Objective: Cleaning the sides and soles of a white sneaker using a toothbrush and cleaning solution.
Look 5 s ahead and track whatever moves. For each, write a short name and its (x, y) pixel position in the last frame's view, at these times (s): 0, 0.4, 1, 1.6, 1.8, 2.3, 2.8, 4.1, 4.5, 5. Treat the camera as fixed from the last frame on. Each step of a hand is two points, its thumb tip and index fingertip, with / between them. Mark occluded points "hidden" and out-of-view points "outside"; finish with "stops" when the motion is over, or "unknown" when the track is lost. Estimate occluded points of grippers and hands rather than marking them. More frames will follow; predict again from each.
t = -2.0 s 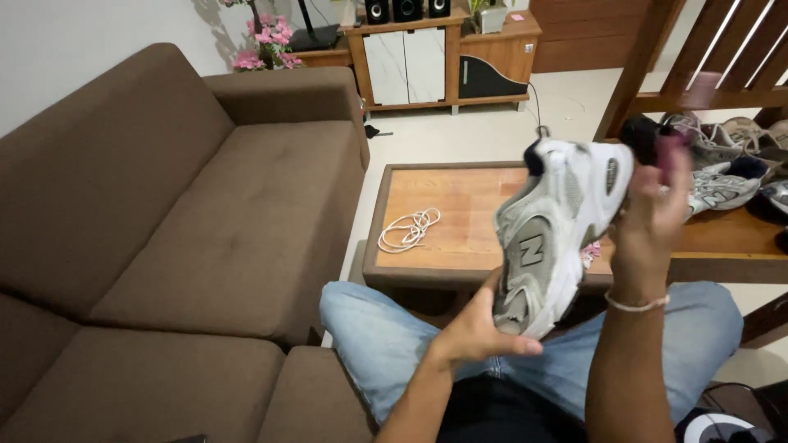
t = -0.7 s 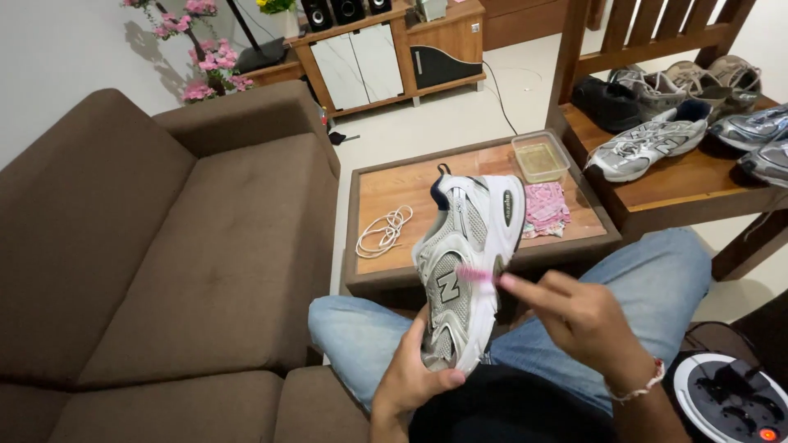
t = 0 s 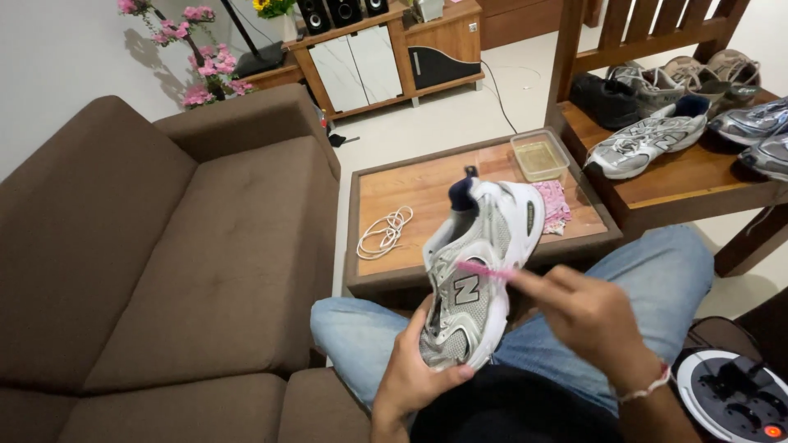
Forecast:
white and silver sneaker: (480, 268) (494, 273) (477, 266) (474, 264) (479, 264) (466, 259) (459, 251) (462, 247) (448, 243) (458, 242)
pink toothbrush: (507, 276) (551, 237) (547, 232) (508, 241) (503, 254) (518, 251) (476, 278) (494, 312) (511, 283) (503, 310)
left hand: (473, 366)/(441, 290) (475, 369)/(449, 295) (466, 364)/(440, 290) (467, 359)/(435, 289) (469, 359)/(438, 290) (466, 347)/(433, 284) (468, 338)/(423, 282) (467, 331)/(423, 274) (456, 335)/(423, 275) (452, 341)/(431, 273)
right hand: (539, 291)/(508, 274) (566, 271)/(551, 242) (562, 263)/(544, 238) (535, 260)/(506, 240) (536, 268)/(505, 247) (546, 280)/(519, 255) (522, 286)/(484, 268) (535, 311)/(496, 297) (541, 298)/(513, 280) (536, 315)/(507, 298)

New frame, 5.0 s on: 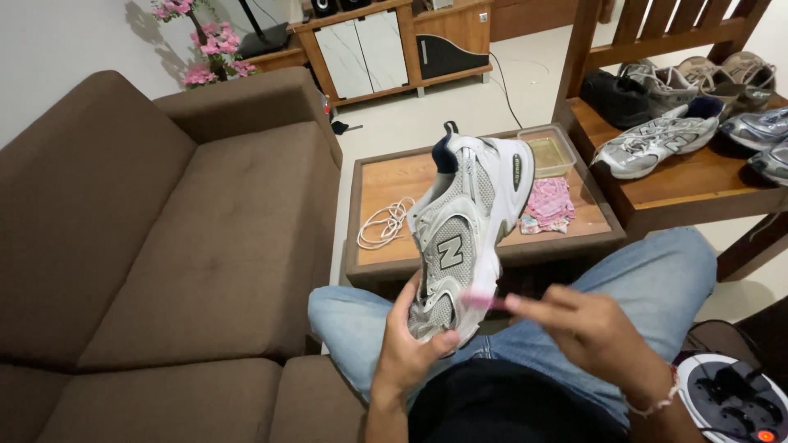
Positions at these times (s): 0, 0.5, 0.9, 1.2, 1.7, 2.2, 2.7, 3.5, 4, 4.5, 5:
white and silver sneaker: (465, 234) (467, 239) (483, 247) (477, 246) (469, 254) (477, 263) (471, 259) (489, 252) (477, 249) (477, 249) (485, 252)
pink toothbrush: (507, 304) (527, 262) (545, 247) (542, 240) (520, 267) (559, 226) (537, 252) (534, 259) (582, 211) (543, 244) (587, 220)
left hand: (456, 333)/(436, 265) (453, 338)/(430, 269) (465, 348)/(433, 271) (463, 342)/(433, 271) (449, 351)/(427, 276) (454, 359)/(427, 282) (449, 359)/(424, 281) (466, 352)/(440, 272) (456, 351)/(425, 277) stops
right hand: (540, 310)/(512, 293) (553, 288)/(528, 265) (564, 268)/(550, 246) (566, 268)/(543, 244) (556, 278)/(531, 261) (573, 256)/(560, 229) (563, 273)/(546, 250) (560, 272)/(543, 251) (584, 242)/(579, 218) (566, 264)/(551, 239) (591, 242)/(585, 221)

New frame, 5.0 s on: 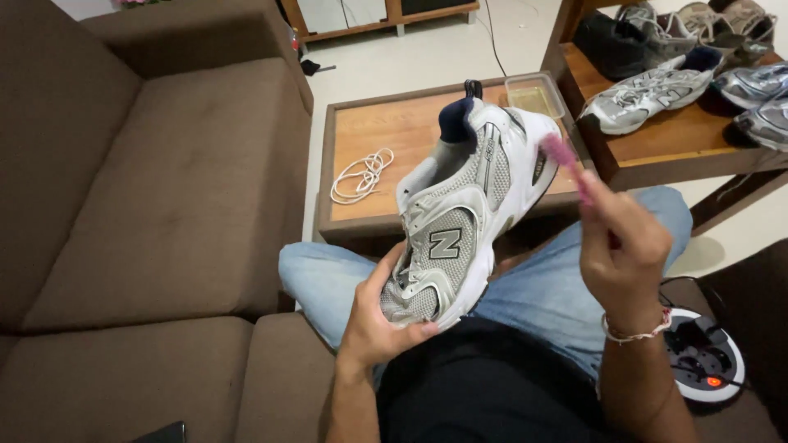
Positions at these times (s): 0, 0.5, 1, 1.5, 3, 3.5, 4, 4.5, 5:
white and silver sneaker: (468, 215) (464, 208) (464, 213) (454, 200) (441, 198) (448, 201) (438, 203) (443, 210) (459, 213)
pink toothbrush: (580, 182) (525, 216) (543, 173) (492, 211) (490, 286) (506, 234) (494, 240) (547, 163) (499, 187)
left hand: (436, 324)/(404, 241) (438, 319)/(406, 239) (439, 319)/(406, 240) (448, 293)/(402, 227) (432, 308)/(395, 235) (436, 303)/(399, 233) (426, 311)/(396, 239) (428, 315)/(395, 242) (433, 310)/(420, 241)
right hand: (582, 206)/(578, 183) (555, 231)/(540, 212) (556, 204)/(541, 184) (535, 235)/(504, 217) (521, 288)/(497, 278) (527, 254)/(506, 238) (526, 248)/(503, 231) (556, 192)/(548, 168) (522, 209)/(512, 180)

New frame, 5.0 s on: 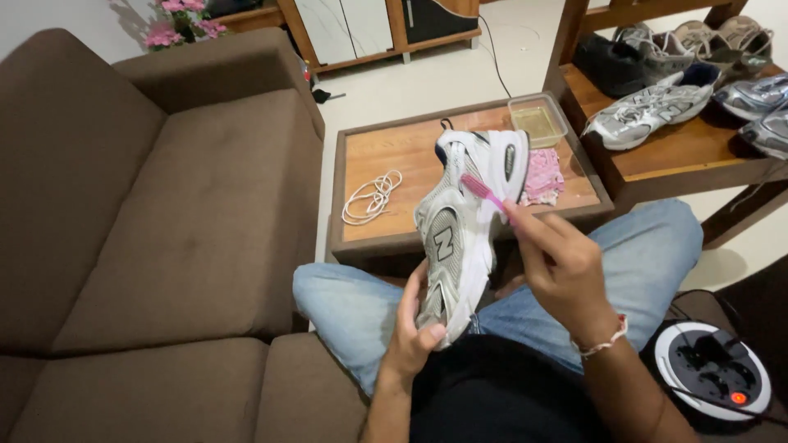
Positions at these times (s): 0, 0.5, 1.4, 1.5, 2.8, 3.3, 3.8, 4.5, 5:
white and silver sneaker: (465, 231) (451, 223) (419, 222) (422, 225) (433, 208) (431, 205) (453, 206) (470, 220) (470, 217)
pink toothbrush: (502, 206) (570, 139) (541, 136) (538, 140) (497, 201) (481, 242) (526, 196) (567, 179) (533, 216)
left hand: (443, 328)/(429, 260) (439, 314)/(435, 255) (440, 290)/(444, 264) (442, 290)/(447, 264) (442, 322)/(407, 248) (437, 306)/(397, 239) (452, 306)/(406, 236) (451, 327)/(419, 250) (449, 330)/(422, 254)
right hand: (527, 226)/(515, 199) (559, 178)/(569, 138) (545, 154)/(534, 128) (546, 154)/(535, 128) (519, 227)/(496, 209) (508, 253)/(492, 231) (541, 229)/(526, 204) (571, 203)/(563, 183) (555, 230)/(543, 211)

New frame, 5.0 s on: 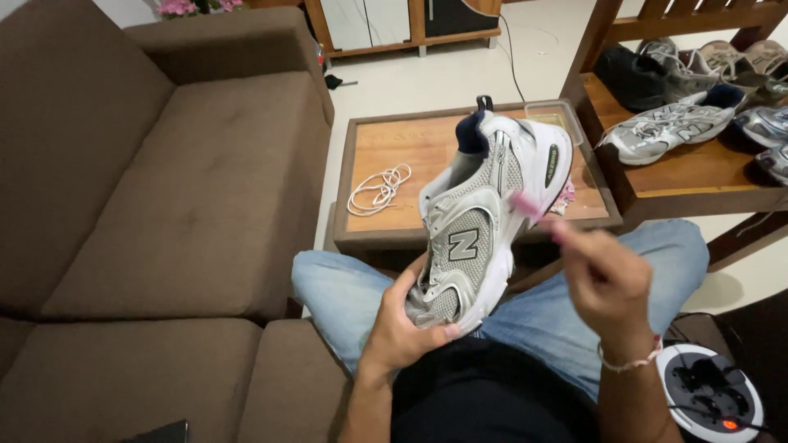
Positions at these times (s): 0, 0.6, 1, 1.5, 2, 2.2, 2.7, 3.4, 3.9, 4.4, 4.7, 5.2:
white and silver sneaker: (488, 219) (489, 218) (470, 213) (476, 215) (480, 221) (482, 224) (482, 232) (464, 219) (466, 218) (473, 221) (475, 220) (463, 217)
pink toothbrush: (550, 224) (545, 230) (529, 228) (527, 236) (567, 199) (548, 219) (573, 200) (520, 234) (500, 241) (503, 233) (534, 216) (517, 249)
left hand: (458, 327)/(436, 251) (461, 327)/(437, 250) (453, 320)/(432, 249) (454, 320)/(431, 248) (455, 328)/(432, 251) (457, 330)/(432, 253) (457, 333)/(431, 255) (455, 315)/(416, 244) (457, 313)/(416, 246) (460, 317)/(423, 247) (458, 319)/(423, 249) (454, 312)/(415, 243)
right hand: (571, 239)/(561, 220) (562, 249)/(554, 229) (546, 253)/(536, 233) (544, 256)/(531, 236) (572, 229)/(561, 209) (571, 237)/(562, 217) (575, 228)/(564, 211) (541, 263)/(521, 239) (528, 262)/(507, 240) (530, 250)/(514, 230) (546, 247)/(537, 226) (533, 273)/(517, 249)

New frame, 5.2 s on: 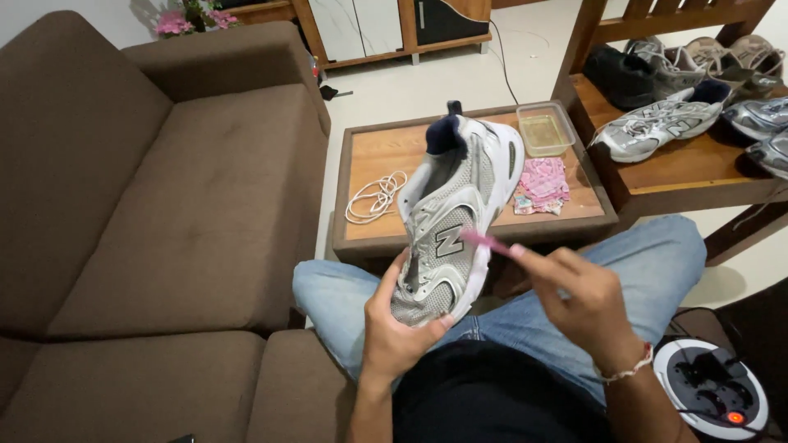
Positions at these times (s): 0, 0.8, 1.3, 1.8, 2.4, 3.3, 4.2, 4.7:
white and silver sneaker: (456, 221) (467, 226) (467, 224) (473, 224) (475, 225) (477, 233) (481, 233) (464, 223)
pink toothbrush: (510, 251) (494, 284) (528, 238) (500, 271) (501, 260) (560, 205) (571, 218) (510, 266)
left hand: (450, 315)/(410, 249) (456, 319)/(417, 251) (455, 315)/(413, 250) (460, 316)/(418, 249) (462, 317)/(418, 250) (457, 332)/(421, 257) (461, 331)/(425, 256) (451, 322)/(419, 254)
right hand: (527, 274)/(510, 251) (520, 298)/(500, 274) (557, 263)/(532, 241) (547, 279)/(509, 264) (551, 265)/(514, 251) (566, 224)/(560, 201) (575, 240)/(569, 221) (534, 277)/(518, 260)

